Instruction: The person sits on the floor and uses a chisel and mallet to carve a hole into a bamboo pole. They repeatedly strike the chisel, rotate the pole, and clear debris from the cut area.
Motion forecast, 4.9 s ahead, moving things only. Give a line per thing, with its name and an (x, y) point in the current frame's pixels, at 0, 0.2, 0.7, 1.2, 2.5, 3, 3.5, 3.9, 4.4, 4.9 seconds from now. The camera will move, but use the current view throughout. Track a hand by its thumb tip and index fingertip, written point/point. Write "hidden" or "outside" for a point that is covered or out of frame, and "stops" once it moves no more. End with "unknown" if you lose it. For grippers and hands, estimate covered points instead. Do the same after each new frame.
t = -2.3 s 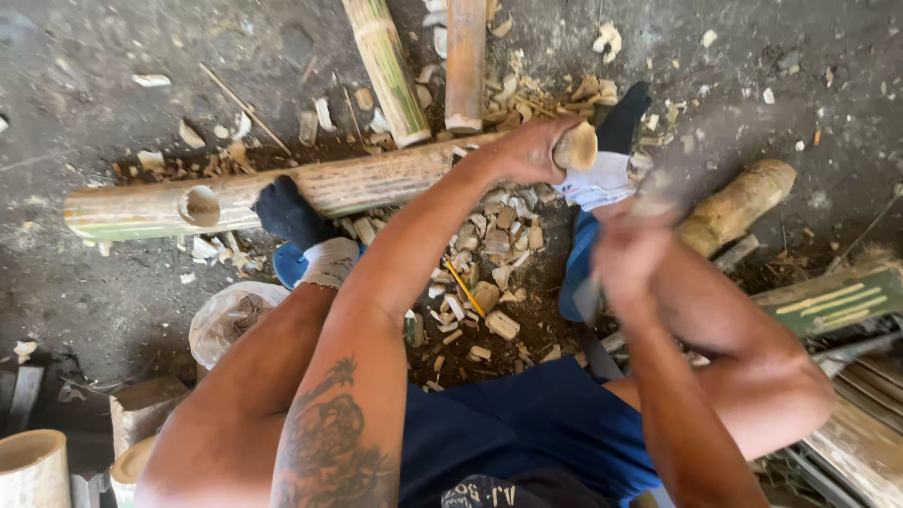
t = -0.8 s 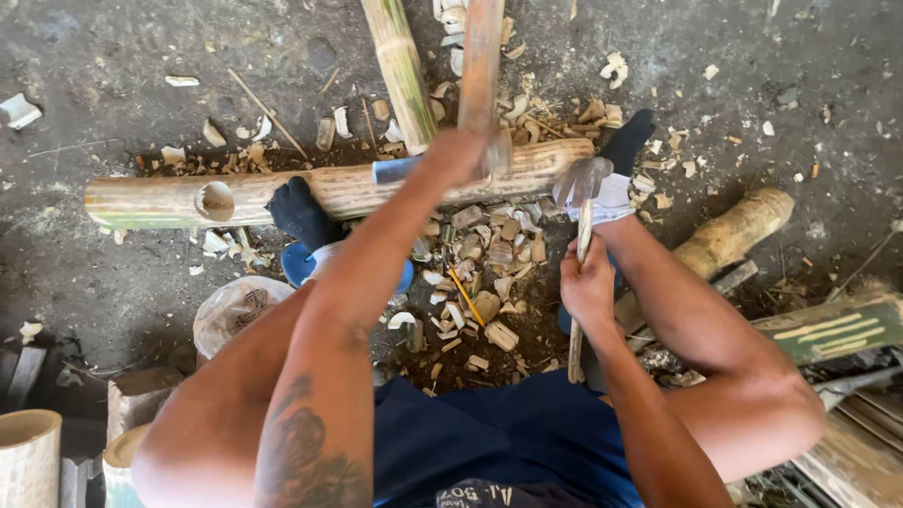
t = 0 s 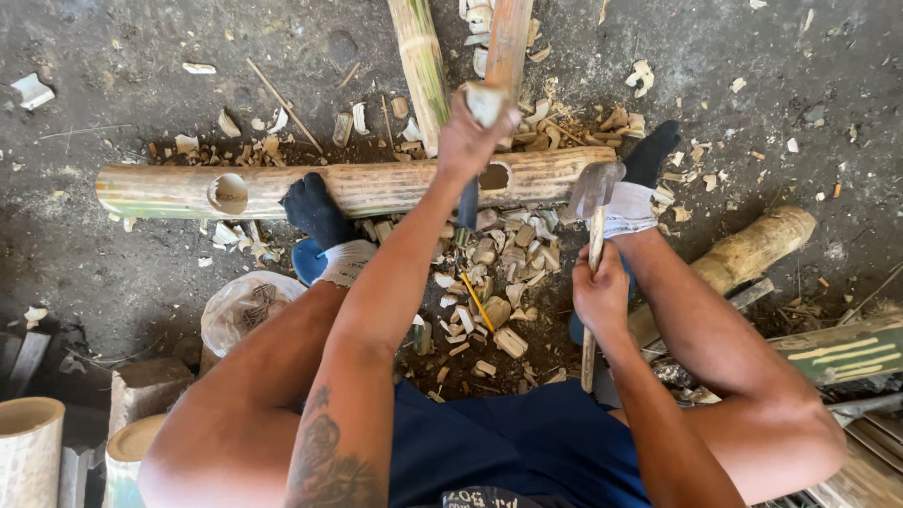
wooden-handled chisel: (477, 144) (494, 112) (485, 90) (487, 92) (509, 100) (494, 109) (493, 128) (524, 114) (486, 127) (472, 136)
claw hammer with wooden handle: (594, 243) (585, 230) (611, 98) (583, 50) (600, 142) (539, 121) (531, 139) (578, 169) (571, 130) (550, 140)
left hand: (512, 115)/(482, 96) (499, 86)/(489, 65) (501, 81)/(500, 62) (506, 92)/(504, 66) (530, 111)/(516, 62) (512, 114)/(504, 74) (520, 135)/(513, 99) (550, 141)/(537, 94) (517, 130)/(493, 97) (517, 157)/(494, 119)
right hand: (583, 261)/(585, 254) (576, 245)/(580, 238) (608, 125)/(611, 107) (597, 70)/(598, 57) (596, 162)/(592, 152) (563, 140)/(567, 112) (549, 163)/(560, 133) (577, 198)/(582, 173) (575, 166)/(580, 146) (561, 155)/(570, 126)

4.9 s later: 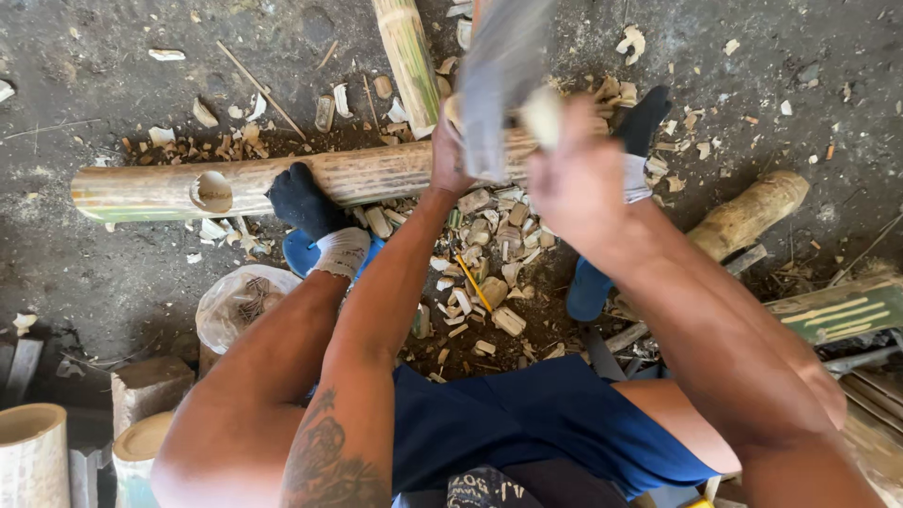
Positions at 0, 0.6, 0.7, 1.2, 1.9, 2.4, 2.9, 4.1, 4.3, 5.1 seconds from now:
wooden-handled chisel: (457, 121) (481, 156) (468, 140) (453, 120) (452, 153) (470, 163) (460, 150) (468, 64) (468, 66) (473, 74)
claw hammer with wooden handle: (540, 124) (520, 172) (522, 182) (554, 156) (493, 154) (509, 163) (510, 174) (593, 0) outside outside
left hand: (505, 141)/(479, 103) (499, 147)/(487, 125) (489, 132)/(489, 121) (487, 113)/(458, 90) (477, 147)/(448, 128) (495, 154)/(467, 124) (489, 154)/(467, 126) (484, 45)/(463, 26) (489, 55)/(464, 38) (496, 71)/(468, 56)
right hand: (552, 139)/(561, 109) (535, 193)/(540, 174) (532, 204)/(543, 182) (558, 186)/(562, 167) (521, 166)/(517, 147) (533, 184)/(534, 155) (523, 196)/(529, 169) (596, 33)/(591, 3) (545, 28)/outside outside

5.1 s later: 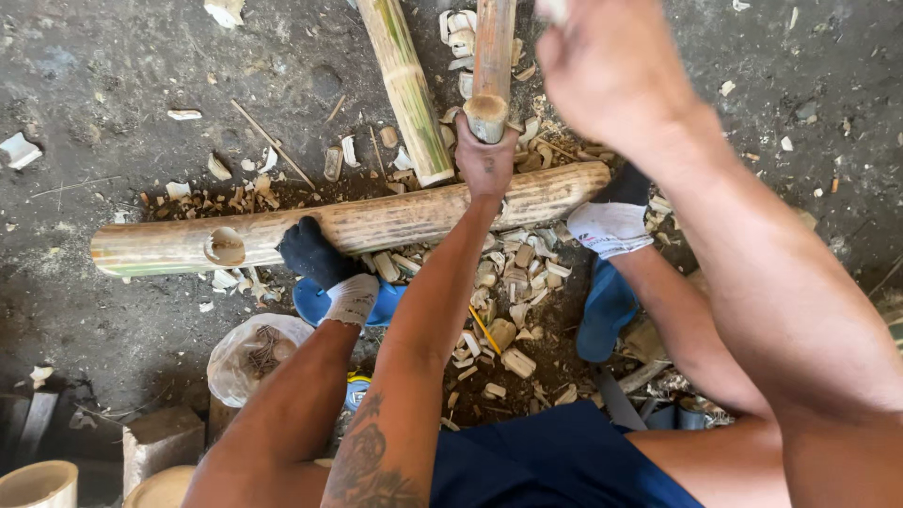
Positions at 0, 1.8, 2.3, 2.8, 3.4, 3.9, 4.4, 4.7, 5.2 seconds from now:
wooden-handled chisel: (487, 130) (510, 179) (484, 164) (498, 185) (509, 183) (466, 168) (510, 169) (509, 188) (517, 203)
claw hammer with wooden handle: (553, 11) (553, 194) (598, 206) (618, 184) (609, 187) (578, 206) (604, 211) (579, 211) (571, 217)
left hand: (510, 128)/(481, 113) (540, 165)/(529, 148) (517, 161)/(495, 137) (528, 179)/(517, 159) (535, 195)/(525, 171) (491, 156)/(457, 139) (537, 167)/(530, 147) (553, 194)/(541, 162) (551, 196)/(540, 154)
right hand: (554, 54)/(565, 28) (584, 196)/(591, 171) (605, 237)/(615, 222) (628, 225)/(630, 208) (605, 207)/(611, 179) (592, 240)/(600, 216) (609, 236)/(618, 224) (596, 238)/(607, 219) (590, 238)/(602, 212)

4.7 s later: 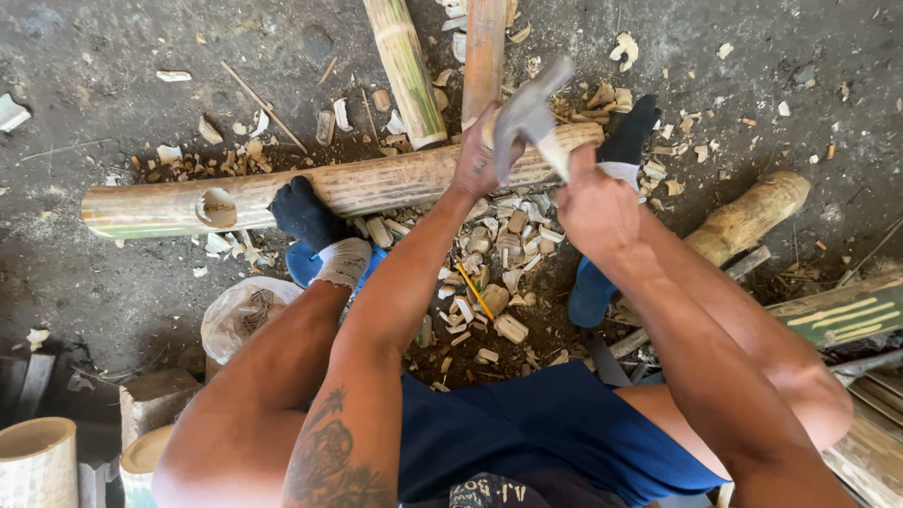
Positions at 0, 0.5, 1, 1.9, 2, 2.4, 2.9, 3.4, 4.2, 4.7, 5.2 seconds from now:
wooden-handled chisel: (490, 138) (499, 155) (498, 159) (449, 115) (439, 115) (438, 125) (449, 136) (468, 143) (480, 162) (488, 177) (469, 152)
claw hammer with wooden handle: (556, 155) (548, 160) (542, 172) (559, 153) (557, 161) (543, 149) (487, 130) (516, 123) (519, 167) (582, 153) (557, 183)
left hand: (533, 143)/(522, 111) (532, 147)/(521, 104) (531, 156)/(520, 121) (461, 104)/(442, 91) (455, 93)/(436, 81) (464, 108)/(444, 100) (477, 122)/(454, 102) (488, 139)/(471, 123) (509, 161)/(503, 139) (515, 177)/(509, 154) (491, 139)/(476, 124)
right hand: (573, 182)/(584, 162) (566, 182)/(578, 154) (562, 193)/(573, 165) (559, 185)/(563, 171) (560, 186)/(561, 173) (548, 179)/(548, 166) (517, 148)/(516, 132) (546, 160)/(547, 143) (536, 189)/(548, 161) (570, 174)/(586, 148) (550, 207)/(567, 184)

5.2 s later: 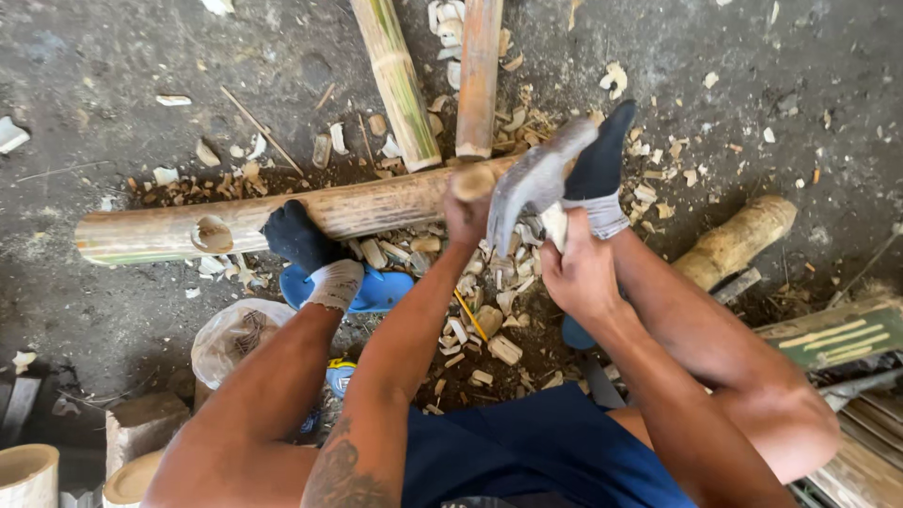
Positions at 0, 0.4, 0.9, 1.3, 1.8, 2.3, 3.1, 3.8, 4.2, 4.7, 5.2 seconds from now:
wooden-handled chisel: (471, 189) (486, 213) (461, 156) (454, 163) (454, 170) (476, 181) (485, 235) (494, 223) (532, 198) (495, 247) (491, 246)
claw hammer with wooden handle: (555, 223) (533, 248) (562, 204) (555, 151) (531, 151) (546, 200) (540, 271) (539, 288) (573, 267) (566, 292) (535, 296)
left hand: (492, 178)/(478, 163) (510, 210)/(507, 194) (492, 153)/(467, 130) (482, 144)/(460, 133) (496, 174)/(476, 144) (507, 188)/(496, 167) (503, 238)/(502, 215) (510, 245)/(541, 224) (525, 218)/(536, 188) (495, 286)/(529, 259) (505, 276)/(513, 243)
right hand: (547, 245)/(564, 224) (539, 269)/(552, 246) (559, 231)/(568, 211) (553, 175)/(565, 149) (539, 185)/(546, 165) (535, 217)/(549, 188) (544, 288)/(550, 269) (537, 300)/(541, 280) (562, 277)/(574, 267) (554, 296)/(566, 289) (538, 311)/(546, 300)

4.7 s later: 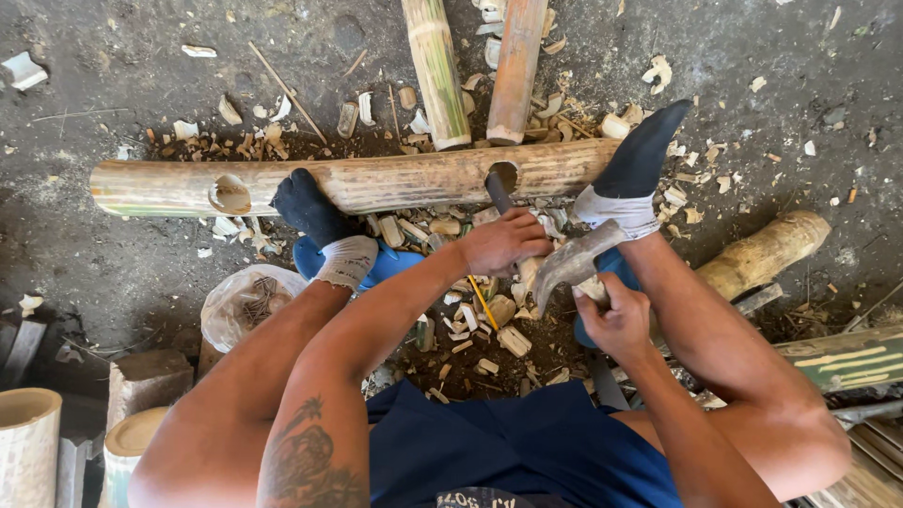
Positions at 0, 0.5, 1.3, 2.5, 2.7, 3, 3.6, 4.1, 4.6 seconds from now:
wooden-handled chisel: (516, 233) (514, 231) (507, 237) (497, 196) (506, 205) (493, 117) (513, 231) (520, 230) (525, 239)
claw hammer with wooden handle: (588, 285) (555, 286) (554, 291) (529, 244) (553, 256) (593, 256) (549, 311) (541, 302) (559, 383)
left hand: (513, 272)/(552, 248) (525, 264)/(537, 231) (497, 283)/(539, 249) (502, 236)/(522, 196) (532, 234)/(541, 203) (518, 151)/(497, 100) (496, 246)/(529, 249) (509, 245)/(539, 234) (511, 239)/(537, 224)
right hand: (576, 288)/(589, 281) (557, 301)/(565, 291) (548, 296)/(564, 299) (529, 258)/(541, 251) (549, 256)/(560, 248) (584, 263)/(594, 267) (535, 321)/(566, 317) (528, 315)/(554, 310) (528, 323)/(538, 311)

